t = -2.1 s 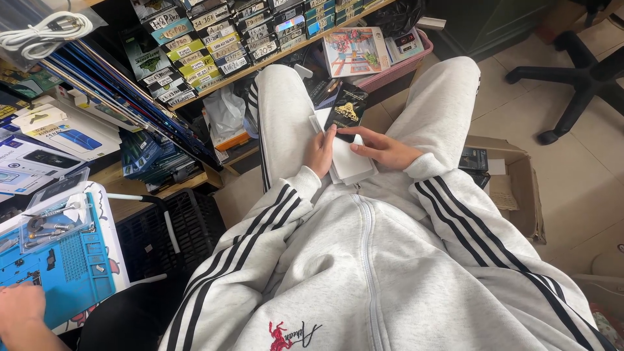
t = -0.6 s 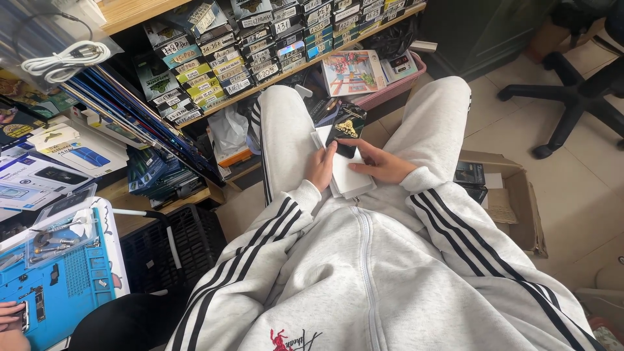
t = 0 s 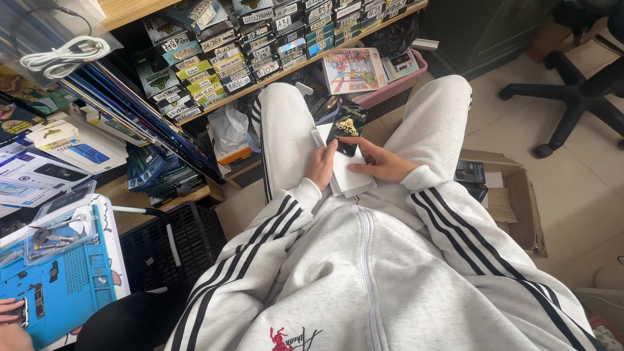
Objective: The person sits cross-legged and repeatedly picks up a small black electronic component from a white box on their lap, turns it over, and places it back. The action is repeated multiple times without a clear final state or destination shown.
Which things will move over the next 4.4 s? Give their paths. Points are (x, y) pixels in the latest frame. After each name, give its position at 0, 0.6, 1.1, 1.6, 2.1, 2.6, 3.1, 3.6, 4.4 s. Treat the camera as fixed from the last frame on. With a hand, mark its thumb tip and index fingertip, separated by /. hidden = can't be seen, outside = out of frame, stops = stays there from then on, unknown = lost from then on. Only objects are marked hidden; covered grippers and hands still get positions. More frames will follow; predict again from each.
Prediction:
right hand: (352, 166)/(344, 140) (351, 164)/(344, 140) (349, 156)/(339, 139) (351, 153)/(343, 132) (354, 151)/(347, 126) (355, 150)/(352, 123) (356, 143)/(362, 117) (357, 144)/(367, 117) (346, 177)/(352, 112)

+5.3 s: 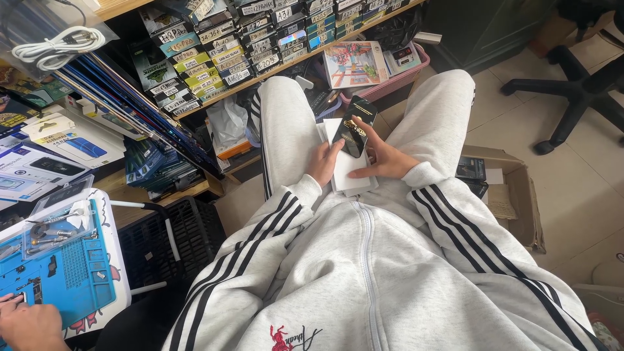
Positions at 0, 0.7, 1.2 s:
right hand: (350, 176)/(352, 111) (353, 159)/(356, 117) (355, 151)/(360, 115)

